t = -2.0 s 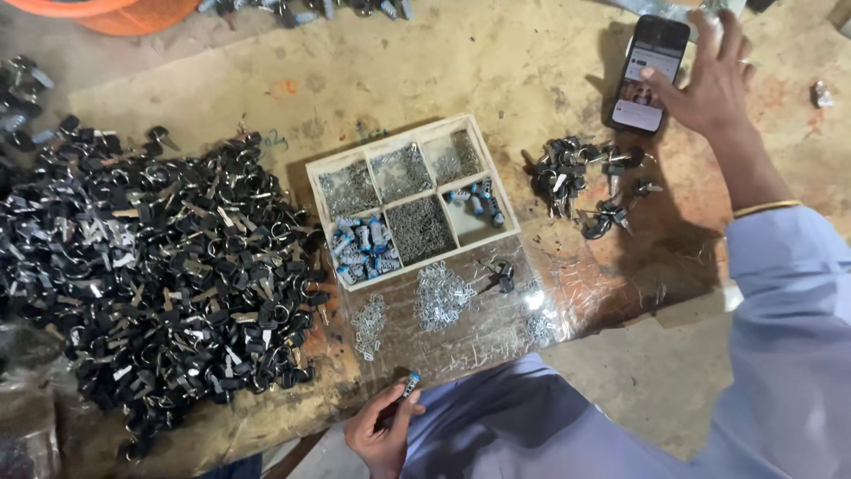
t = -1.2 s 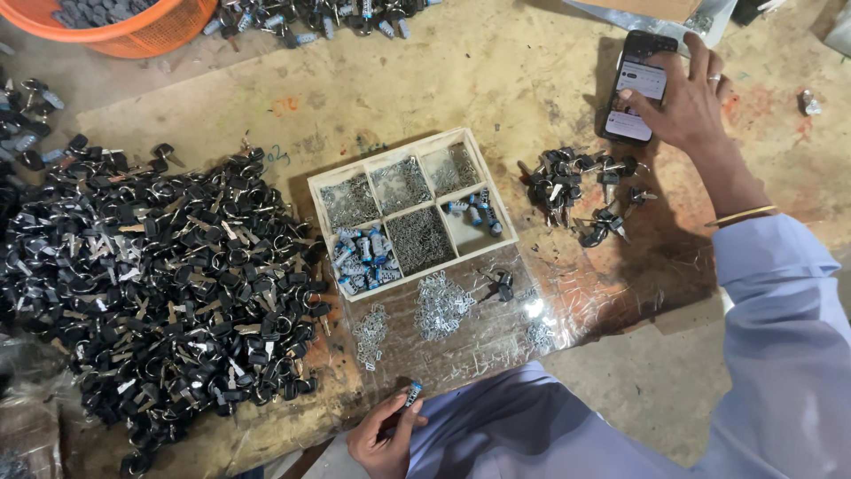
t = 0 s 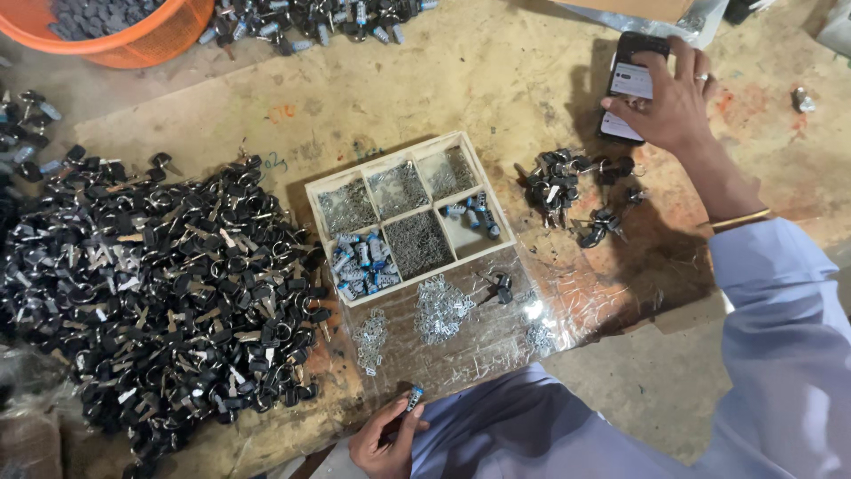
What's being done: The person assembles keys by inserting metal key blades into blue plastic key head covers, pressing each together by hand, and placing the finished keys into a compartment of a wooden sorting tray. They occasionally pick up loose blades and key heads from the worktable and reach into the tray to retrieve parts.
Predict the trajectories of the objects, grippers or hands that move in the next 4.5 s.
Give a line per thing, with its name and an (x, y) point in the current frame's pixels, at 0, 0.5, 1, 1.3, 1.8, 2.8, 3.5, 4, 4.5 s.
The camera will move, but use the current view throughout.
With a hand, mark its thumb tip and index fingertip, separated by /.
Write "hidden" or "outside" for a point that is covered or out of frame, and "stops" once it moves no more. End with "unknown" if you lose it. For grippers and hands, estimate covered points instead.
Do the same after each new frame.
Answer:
blue-tipped metal lock cylinder: (415, 397) (406, 389) (398, 389) (398, 387) (412, 380) (420, 379) (416, 373) (410, 373) (404, 373)
left hand: (418, 405)/(406, 395) (407, 404)/(395, 394) (401, 403)/(388, 392) (401, 401)/(388, 391) (416, 393)/(404, 383) (423, 394)/(410, 383) (419, 386)/(407, 376) (415, 385)/(401, 376) (404, 388)/(397, 376)
right hand: (587, 101)/(623, 50) (488, 353)/(504, 346) (424, 402)/(418, 363) (433, 393)/(421, 380) (437, 385)/(428, 375) (482, 354)/(487, 325) (490, 371)/(472, 359) (434, 371)/(421, 360) (414, 382)/(409, 369)

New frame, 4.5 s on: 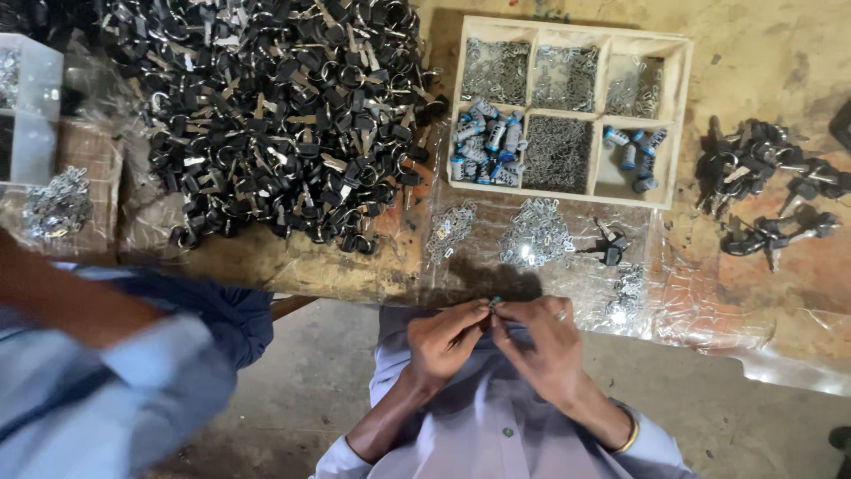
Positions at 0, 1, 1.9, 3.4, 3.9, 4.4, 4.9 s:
blue-tipped metal lock cylinder: (492, 306) (494, 307) (533, 339) hidden hidden hidden hidden
black-headed keys on a ring: (769, 233) (769, 233) (769, 233) (769, 233) (778, 246) (764, 276) (636, 239)
left hand: (480, 319)/(481, 305) (492, 322)/(483, 305) (525, 355)/(529, 340) (539, 383)/(528, 351) (545, 339)/(544, 315) (644, 193)/(654, 178) (694, 185)/(694, 177)
right hand: (499, 322)/(506, 308) (529, 333)/(525, 318) (538, 356)/(544, 334) (719, 252)/(736, 221) (819, 252)/(834, 243) (795, 284)/(823, 289) (680, 272)/(702, 246)

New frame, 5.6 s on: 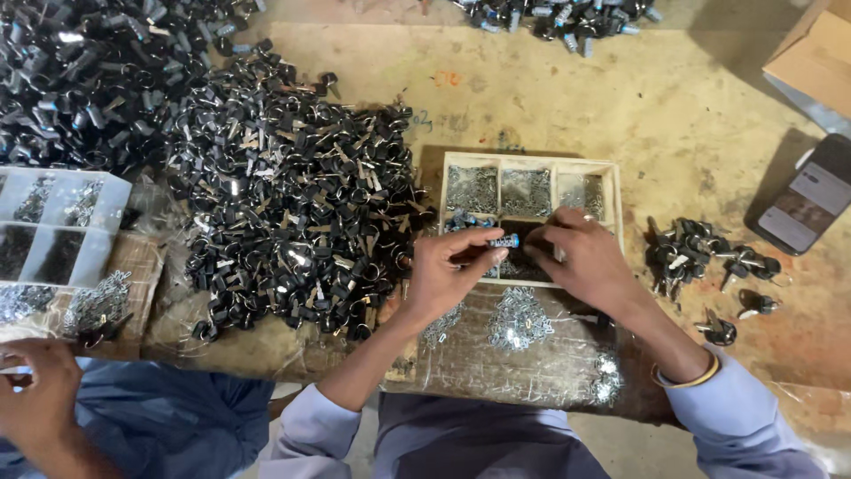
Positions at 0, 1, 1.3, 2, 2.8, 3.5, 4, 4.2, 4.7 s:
blue-tipped metal lock cylinder: (504, 242) (516, 230) (512, 234) (504, 236) (515, 235) stops
right hand: (531, 255)/(535, 242) (538, 226)/(531, 221) (528, 230)/(518, 224) (519, 239)/(510, 228) (533, 229)/(527, 223) (537, 226)/(544, 219) (529, 236)/(525, 228) (526, 238)/(515, 233) (529, 236)/(521, 220)

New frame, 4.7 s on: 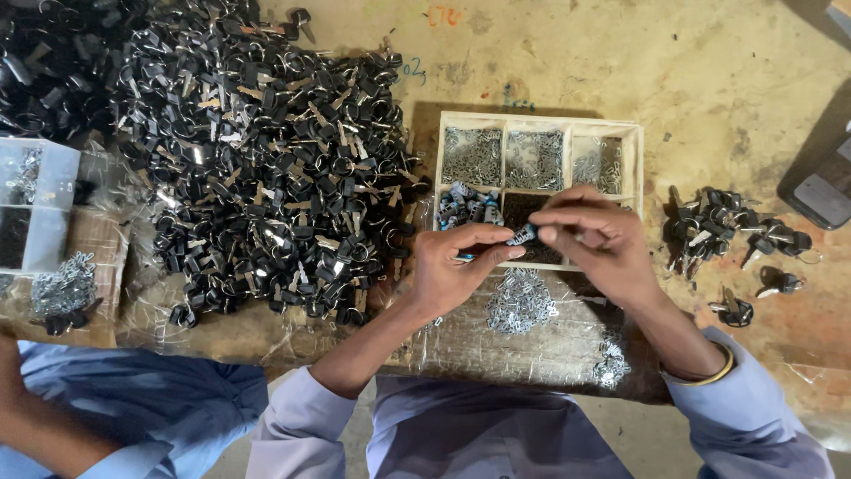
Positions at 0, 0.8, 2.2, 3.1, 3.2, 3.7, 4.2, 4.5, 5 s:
right hand: (542, 240)/(533, 222) (535, 247)/(526, 234) (542, 244)/(535, 231) (542, 248)/(530, 233) (542, 246)/(531, 231) (545, 247)/(534, 231) (555, 221)/(559, 211) (555, 233)/(553, 221) (560, 222)/(572, 214)

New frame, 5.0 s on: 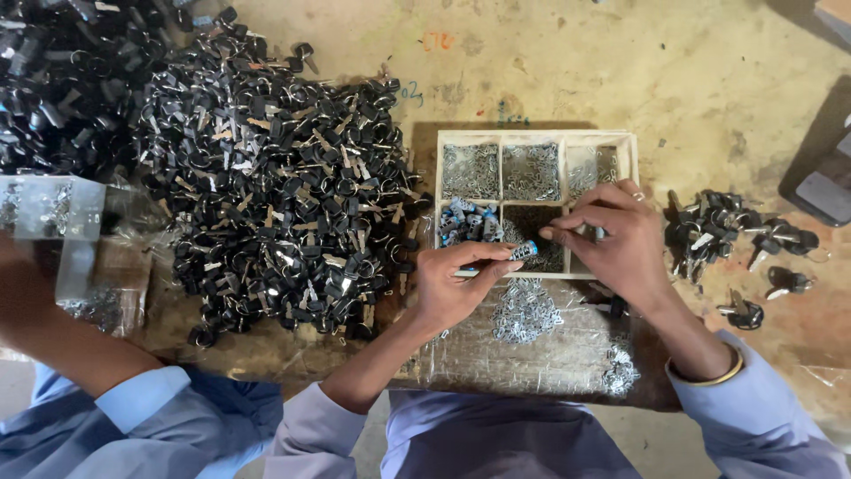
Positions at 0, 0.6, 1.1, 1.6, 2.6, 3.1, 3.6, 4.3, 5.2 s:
blue-tipped metal lock cylinder: (523, 250) (521, 250) (523, 251) (510, 248) (517, 251) (514, 248) (505, 296) (491, 403) (490, 399)
left hand: (507, 261)/(507, 250) (505, 262)/(505, 250) (511, 263)/(507, 250) (500, 259)/(499, 245) (507, 261)/(505, 248) (503, 260)/(500, 250) (491, 308)/(483, 299) (489, 414)/(481, 398) (490, 409)/(483, 395)
right hand: (551, 231)/(561, 222) (542, 234)/(546, 224) (534, 244)/(530, 236) (529, 251)/(517, 235) (534, 245)/(526, 244) (599, 225)/(576, 198) (608, 340)/(607, 319) (571, 423)/(571, 393) (518, 411)/(499, 389)

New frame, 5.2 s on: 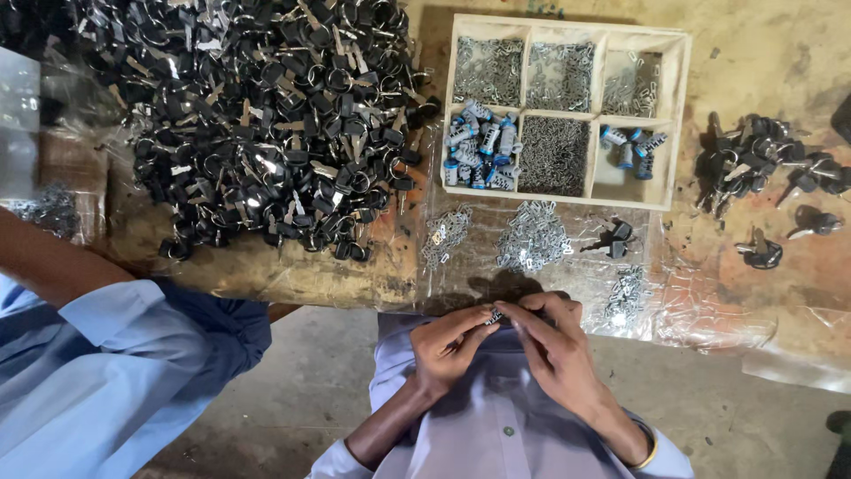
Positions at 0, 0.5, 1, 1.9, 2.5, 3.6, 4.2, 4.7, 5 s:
blue-tipped metal lock cylinder: (493, 317) (497, 318) (496, 315) (490, 313) (475, 313) (498, 317) (489, 319) stops
left hand: (491, 327)/(486, 312) (491, 329)/(487, 317) (490, 327)/(485, 311) (486, 327)/(479, 310) (465, 328)/(461, 312) (490, 330)/(488, 314) (483, 331)/(478, 317) stops
right hand: (524, 329)/(507, 306) (526, 328)/(520, 307) (533, 357)/(536, 348) (527, 318)/(528, 307) (511, 329)/(512, 317) (525, 330)/(524, 321) (521, 331)/(509, 307) (536, 339)/(545, 303) (535, 337)/(561, 286)

